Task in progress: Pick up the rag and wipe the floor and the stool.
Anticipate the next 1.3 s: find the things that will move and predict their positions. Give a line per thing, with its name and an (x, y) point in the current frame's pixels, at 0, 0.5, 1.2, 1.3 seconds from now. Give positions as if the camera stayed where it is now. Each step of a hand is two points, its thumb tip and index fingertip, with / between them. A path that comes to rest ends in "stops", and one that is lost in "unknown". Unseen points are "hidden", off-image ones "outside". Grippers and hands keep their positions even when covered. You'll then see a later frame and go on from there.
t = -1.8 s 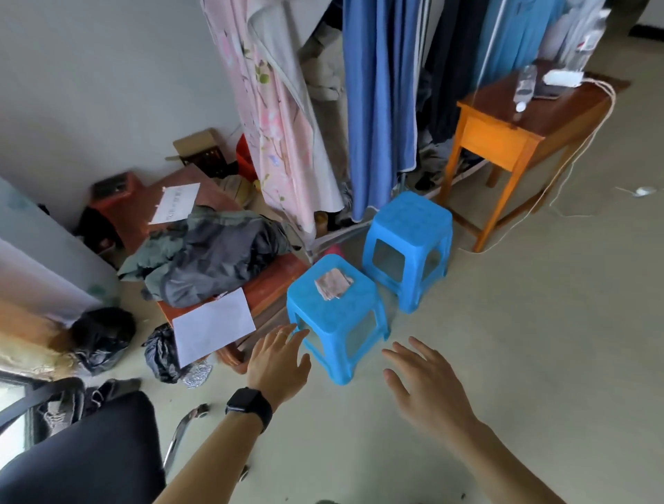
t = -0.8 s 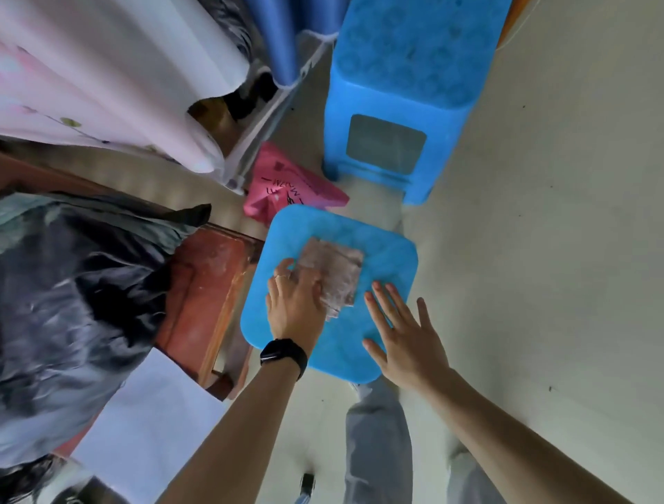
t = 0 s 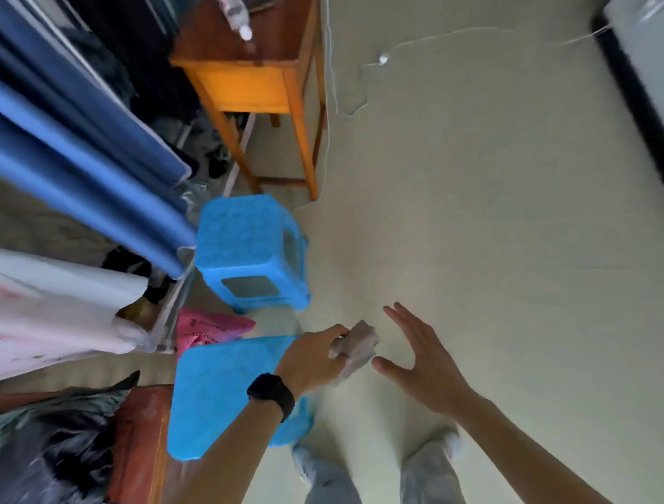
small grey-pink rag: (354, 348) outside outside outside
left hand: (346, 354)/(350, 339) outside outside outside
right hand: (374, 359)/(383, 306) outside outside outside

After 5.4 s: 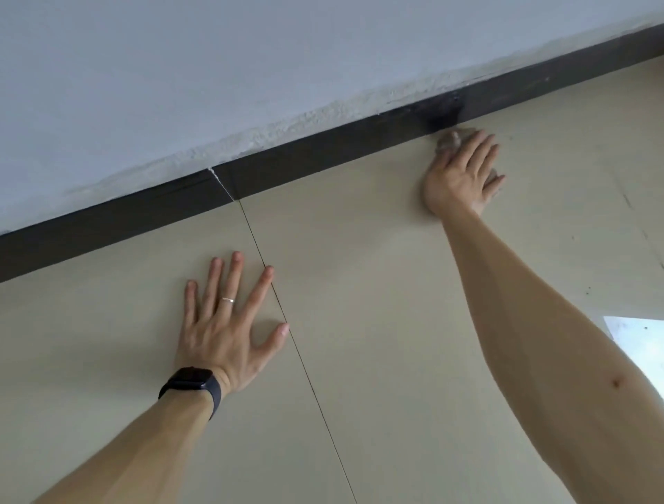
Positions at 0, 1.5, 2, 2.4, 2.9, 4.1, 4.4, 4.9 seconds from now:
small grey-pink rag: (464, 152) (498, 462) (447, 482) (362, 415) (278, 317) (169, 393) (309, 456) outside
left hand: (280, 327)/(263, 270) (295, 484)/(285, 429) outside outside/(177, 470) (86, 400)/(69, 335) (88, 383)/(75, 323) (92, 380)/(72, 321) outside/(93, 443)
right hand: (450, 152)/(484, 137) (482, 474)/(518, 447) (430, 494)/(463, 458) (347, 431)/(363, 384) (268, 333)/(281, 288) (163, 421)/(172, 368) (285, 466)/(324, 435) outside

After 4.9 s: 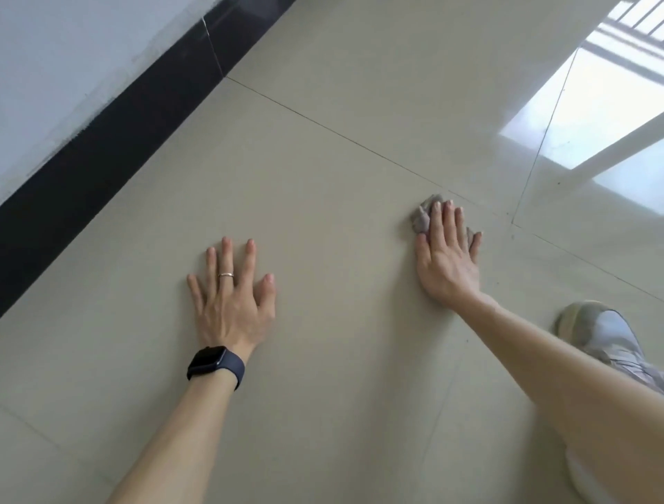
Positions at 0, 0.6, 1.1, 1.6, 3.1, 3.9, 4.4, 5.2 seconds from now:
small grey-pink rag: (436, 220) (339, 359) (238, 347) (172, 348) (173, 358) (329, 311) (378, 372) outside
left hand: (268, 279)/(249, 246) (272, 345)/(255, 305) (121, 372)/(91, 338) (113, 374)/(81, 339) (110, 367)/(68, 335) (193, 458)/(150, 425) (204, 477)/(167, 439) outside
right hand: (423, 235)/(439, 204) (330, 386)/(335, 338) (241, 373)/(227, 331) (182, 375)/(157, 342) (191, 380)/(159, 354) (323, 336)/(335, 295) (369, 396)/(385, 351) outside

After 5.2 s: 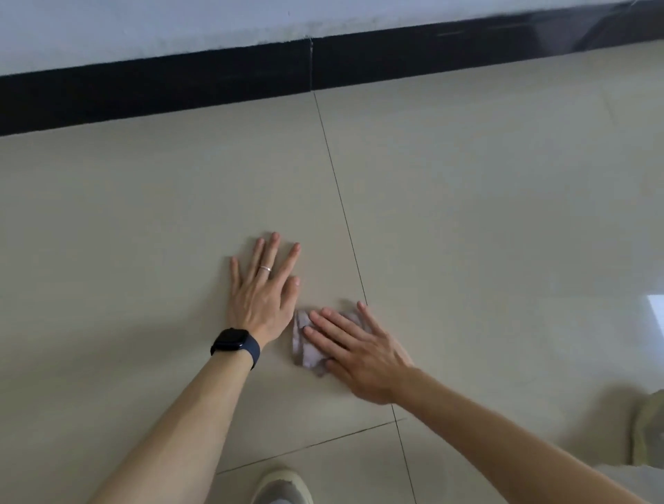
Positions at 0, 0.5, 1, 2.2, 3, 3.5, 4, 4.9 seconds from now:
small grey-pink rag: (324, 339) (362, 289) (363, 284) (411, 89) (335, 140) (356, 166) (293, 383) (309, 255)
left hand: (293, 280)/(295, 247) (270, 289)/(274, 257) (271, 283)/(270, 253) (221, 181)/(200, 149) (217, 180)/(196, 151) (220, 172)/(200, 141) (225, 330)/(199, 297) (221, 361)/(191, 328)
right hand: (329, 355)/(314, 321) (361, 308)/(362, 274) (364, 302)/(360, 267) (394, 96)/(426, 84) (327, 157)/(340, 131) (349, 185)/(362, 157) (308, 402)/(281, 374) (299, 274)/(313, 241)

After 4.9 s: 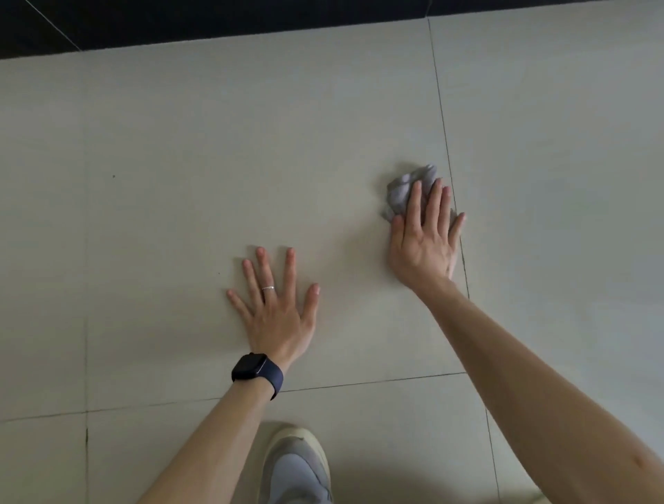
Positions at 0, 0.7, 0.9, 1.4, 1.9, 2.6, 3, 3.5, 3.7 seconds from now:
small grey-pink rag: (414, 195) (353, 191) (401, 111) (298, 62) (306, 81) (277, 251) (213, 287) (135, 282) (212, 190)
left hand: (313, 286)/(287, 251) (275, 144)/(255, 108) (278, 137)/(258, 98) (278, 136)/(258, 97) (280, 144)/(259, 106) (283, 137)/(261, 95) (181, 250)/(183, 209) (92, 272)/(104, 241) (55, 252)/(62, 218)
right hand: (401, 214)/(420, 181) (352, 215)/(353, 181) (398, 129)/(408, 93) (295, 84)/(294, 49) (300, 105)/(305, 73) (281, 268)/(272, 232) (201, 314)/(208, 273) (141, 310)/(121, 271) (208, 210)/(215, 174)

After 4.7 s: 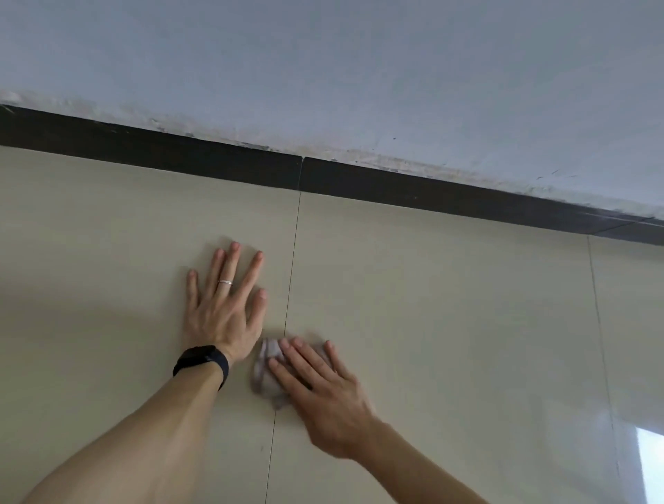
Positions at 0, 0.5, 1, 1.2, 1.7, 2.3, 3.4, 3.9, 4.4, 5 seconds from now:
small grey-pink rag: (283, 371) (314, 237) (291, 330) (354, 296) (304, 487) (275, 408) (311, 211) (114, 246) (171, 285) outside
left hand: (260, 294)/(257, 257) (260, 291)/(256, 254) (262, 290)/(258, 252) (261, 283)/(256, 245) (229, 434)/(214, 389) outside/(135, 484) (65, 392)/(28, 351) (71, 377)/(36, 336) (71, 384)/(33, 344) (141, 460)/(84, 415)
right hand: (300, 398)/(280, 356) (318, 265)/(319, 222) (309, 360)/(290, 320) (367, 319)/(355, 284) (337, 496)/(297, 476) (308, 435)/(279, 395) (296, 221)/(327, 202) (131, 270)/(125, 233) (190, 307)/(174, 268) outside

